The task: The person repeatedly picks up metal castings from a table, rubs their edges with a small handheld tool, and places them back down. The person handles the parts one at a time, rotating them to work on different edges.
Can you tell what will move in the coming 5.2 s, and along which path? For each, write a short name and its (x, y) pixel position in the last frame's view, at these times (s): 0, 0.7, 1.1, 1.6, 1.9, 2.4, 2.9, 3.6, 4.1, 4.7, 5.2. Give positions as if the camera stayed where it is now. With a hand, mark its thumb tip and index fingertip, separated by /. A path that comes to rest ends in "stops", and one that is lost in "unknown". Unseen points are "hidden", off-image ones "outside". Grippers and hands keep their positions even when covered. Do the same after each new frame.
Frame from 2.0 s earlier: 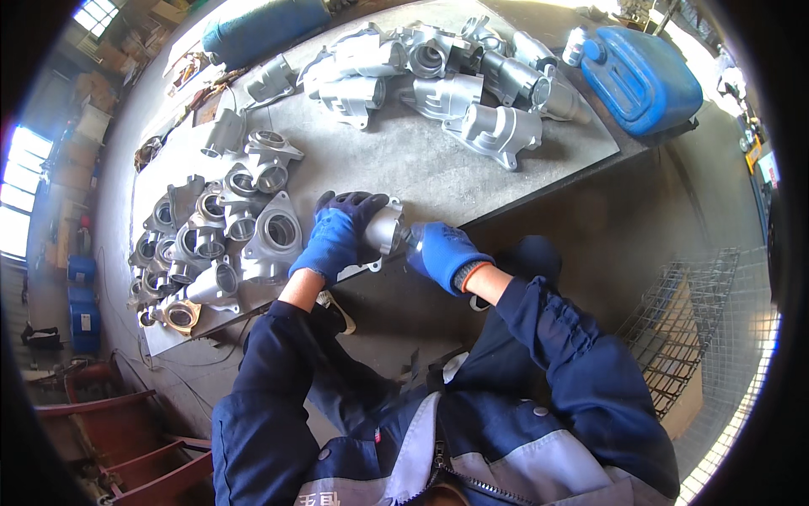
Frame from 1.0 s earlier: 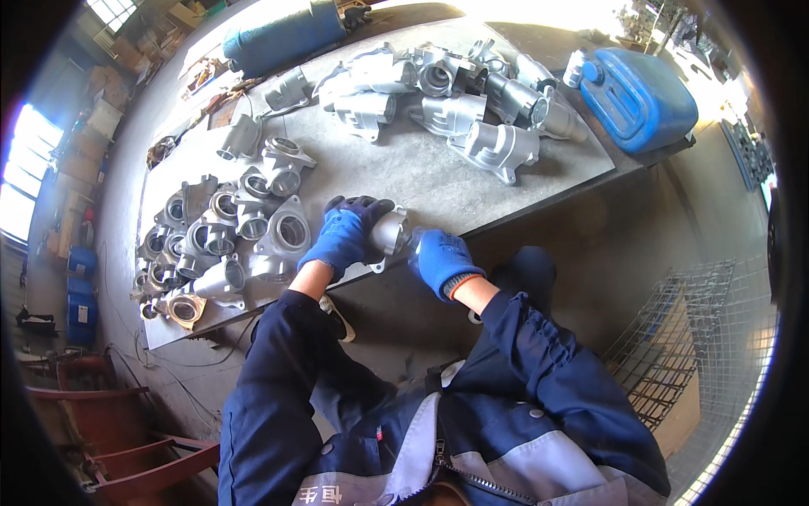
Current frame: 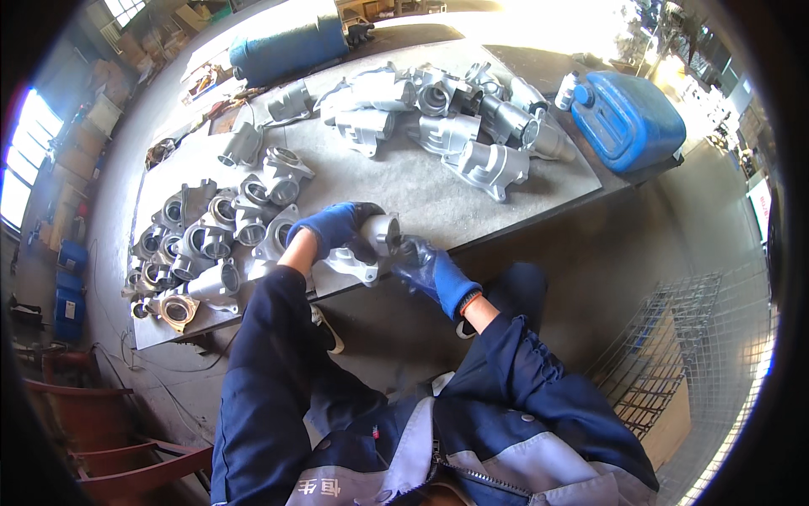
silver metal casting with triangular flange: (367, 247) (385, 229) (381, 235) (380, 237) (359, 233) (378, 211) (385, 213) (364, 210) (400, 219) (399, 230) (399, 222)
small dark handheld deburring tool: (407, 257) (419, 208) (415, 217) (411, 249) (402, 236) (414, 197) (416, 215) (451, 282) (456, 267) (417, 262) (422, 216)
left hand: (371, 255)/(386, 219) (370, 250)/(386, 211) (361, 240)/(374, 208) (358, 235)/(368, 211) (352, 220)/(368, 195) (378, 227)/(378, 186) (378, 223)/(375, 189) (376, 230)/(389, 205) (415, 251)/(408, 214) (388, 268)/(368, 230) (391, 268)/(372, 227)
right hand: (393, 262)/(397, 251) (423, 208)/(424, 209) (418, 219)/(419, 222) (415, 253)/(415, 256) (397, 247)/(400, 243) (420, 202)/(420, 202) (416, 215)/(421, 217) (435, 269)/(435, 270) (453, 259)/(455, 252) (414, 269)/(420, 267) (420, 227)/(427, 226)

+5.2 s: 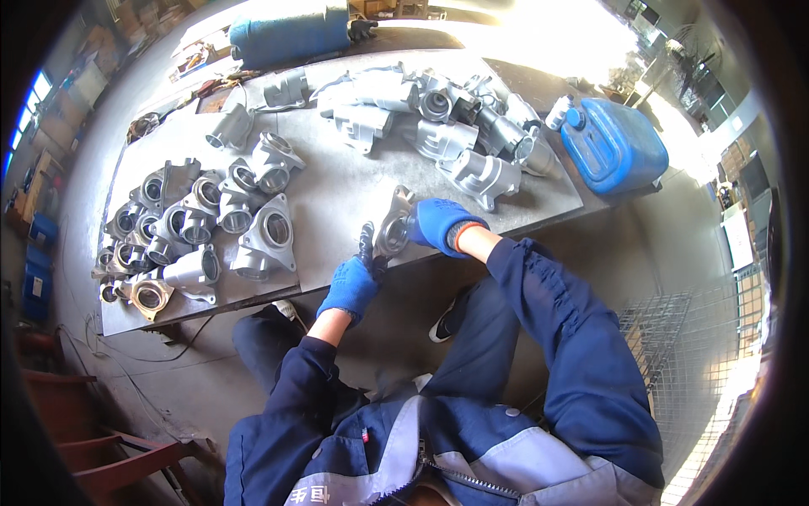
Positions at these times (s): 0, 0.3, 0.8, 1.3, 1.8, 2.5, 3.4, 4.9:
silver metal casting with triangular flange: (391, 221) (389, 223) (372, 217) (370, 216) (366, 215) (372, 230) (369, 224) (399, 202)
small dark handheld deburring tool: (415, 218) (424, 232) (398, 186) (391, 196) (387, 195) (388, 222) (408, 259) (437, 181)
left hand: (379, 266)/(363, 224) (377, 263)/(362, 223) (382, 258)/(353, 228) (383, 262)/(351, 230) (374, 256)/(353, 229) (386, 181)/(379, 186) (331, 227)/(327, 223) (402, 176)/(403, 174)
right hand: (413, 228)/(418, 227) (426, 241)/(427, 241) (399, 195)/(400, 193) (391, 211)/(394, 205) (391, 208)/(393, 205) (385, 236)/(390, 239) (397, 266)/(403, 261) (434, 189)/(435, 183)

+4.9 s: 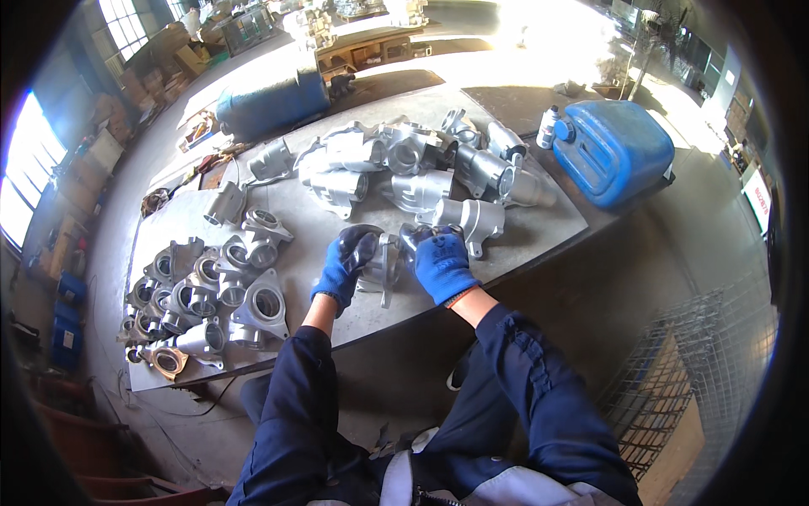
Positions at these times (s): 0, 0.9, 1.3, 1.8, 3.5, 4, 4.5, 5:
silver metal casting with triangular flange: (378, 264) (359, 264) (356, 259) (358, 261) (368, 288) (372, 285) (375, 277) (371, 275)
small dark handheld deburring tool: (411, 238) (395, 235) (387, 236) (382, 252) (399, 284) (392, 264) (408, 284) (425, 299)
left hand: (373, 240)/(377, 236) (351, 219)/(353, 234) (350, 212)/(351, 232) (350, 214)/(353, 230) (330, 311)/(337, 264) (358, 297)/(356, 262) stops
right hand: (408, 248)/(410, 240) (394, 238)/(397, 238) (387, 246)/(389, 244) (385, 265)/(387, 266) (391, 295)/(393, 284) (398, 276)/(398, 268) (409, 288)/(411, 286) (424, 306)/(425, 308)

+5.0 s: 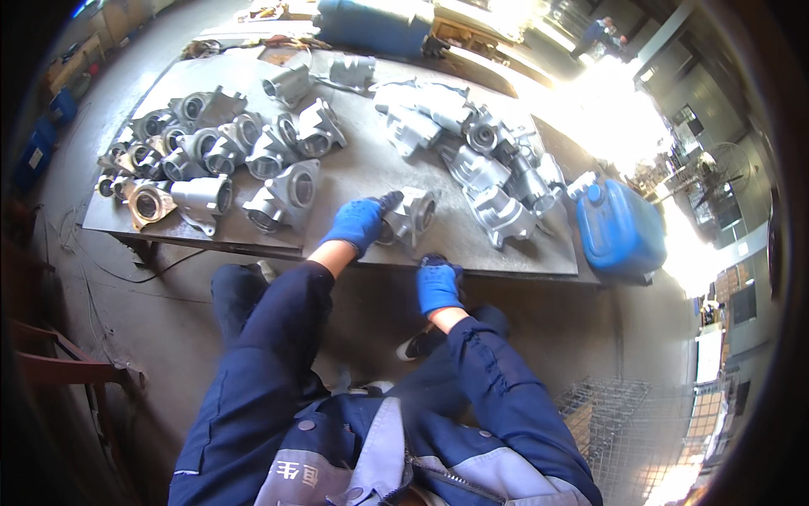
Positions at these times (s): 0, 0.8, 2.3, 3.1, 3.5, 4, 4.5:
silver metal casting with triangular flange: (408, 216) (331, 106) (435, 313) (256, 104) (267, 112) (271, 103) (271, 103)
silver metal casting with triangular flange: (502, 216) (502, 216) (502, 216) (502, 216) (502, 216) (502, 216) (484, 227)
small dark handheld deburring tool: (431, 262) (475, 286) (512, 313) (480, 284) (479, 284) (493, 291) (500, 282)
left hand: (389, 233)/(398, 200) (301, 115)/(303, 95) (389, 317)/(397, 300) (244, 96)/(240, 99) (252, 102)/(247, 105) (433, 146)/(441, 122) (486, 241)/(493, 215)
right hand: (427, 268)/(427, 271) (465, 269)/(466, 271) (494, 302)/(485, 294) (480, 273)/(465, 269) (481, 274)/(469, 268) (513, 272)/(498, 265) (515, 268)/(506, 256)

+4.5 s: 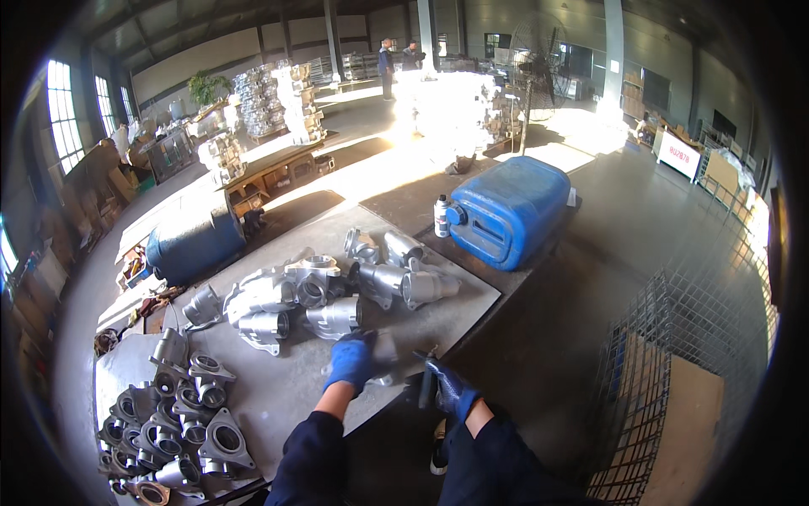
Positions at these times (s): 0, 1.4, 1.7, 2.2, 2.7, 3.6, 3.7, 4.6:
silver metal casting with triangular flange: (374, 355) (304, 443) (307, 441) (303, 428) (303, 430) (294, 433) (286, 429) (307, 415)
small dark handheld deburring tool: (429, 379) (333, 439) (344, 422) (334, 418) (331, 415) (323, 424) (309, 403) (336, 393)
left hand: (388, 361)/(376, 335) (306, 454)/(312, 420) (311, 458)/(312, 419) (305, 444)/(303, 405) (304, 446)/(305, 409) (299, 435)/(295, 400) (287, 418)/(278, 388) (292, 417)/(289, 406)
right hand: (428, 360)/(415, 355) (339, 444)/(341, 437) (350, 424)/(349, 421) (333, 424)/(337, 419) (333, 419)/(339, 417) (308, 432)/(311, 428) (301, 415)/(304, 418) (339, 394)/(342, 393)

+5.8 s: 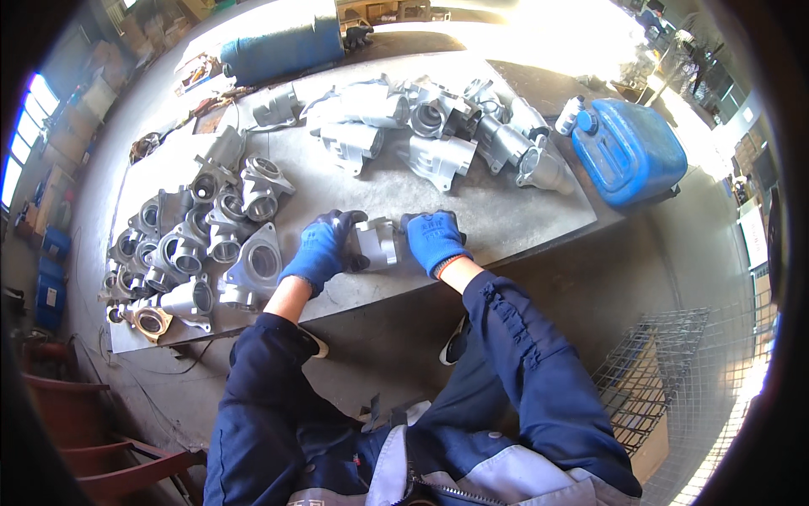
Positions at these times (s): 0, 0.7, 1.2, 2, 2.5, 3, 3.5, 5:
silver metal casting with triangular flange: (367, 245) (364, 240) (368, 249) (381, 260) (380, 257) (372, 243) (368, 241) (366, 253)
small dark handheld deburring tool: (406, 224) (410, 280) (450, 312) (401, 286) (395, 263) (394, 280) (424, 243) (376, 246)
left hand: (362, 260)/(360, 217) (357, 252)/(353, 215) (388, 268)/(392, 244) (360, 297)/(345, 255) (366, 296)/(349, 255) (365, 284)/(356, 262) (378, 282)/(366, 279) (376, 204)/(375, 204)
right hand: (411, 228)/(411, 228) (408, 278)/(412, 277) (438, 306)/(436, 303) (398, 295)/(403, 291) (393, 270)/(403, 274) (394, 288)/(397, 288) (418, 243)/(423, 242) (377, 262)/(380, 262)

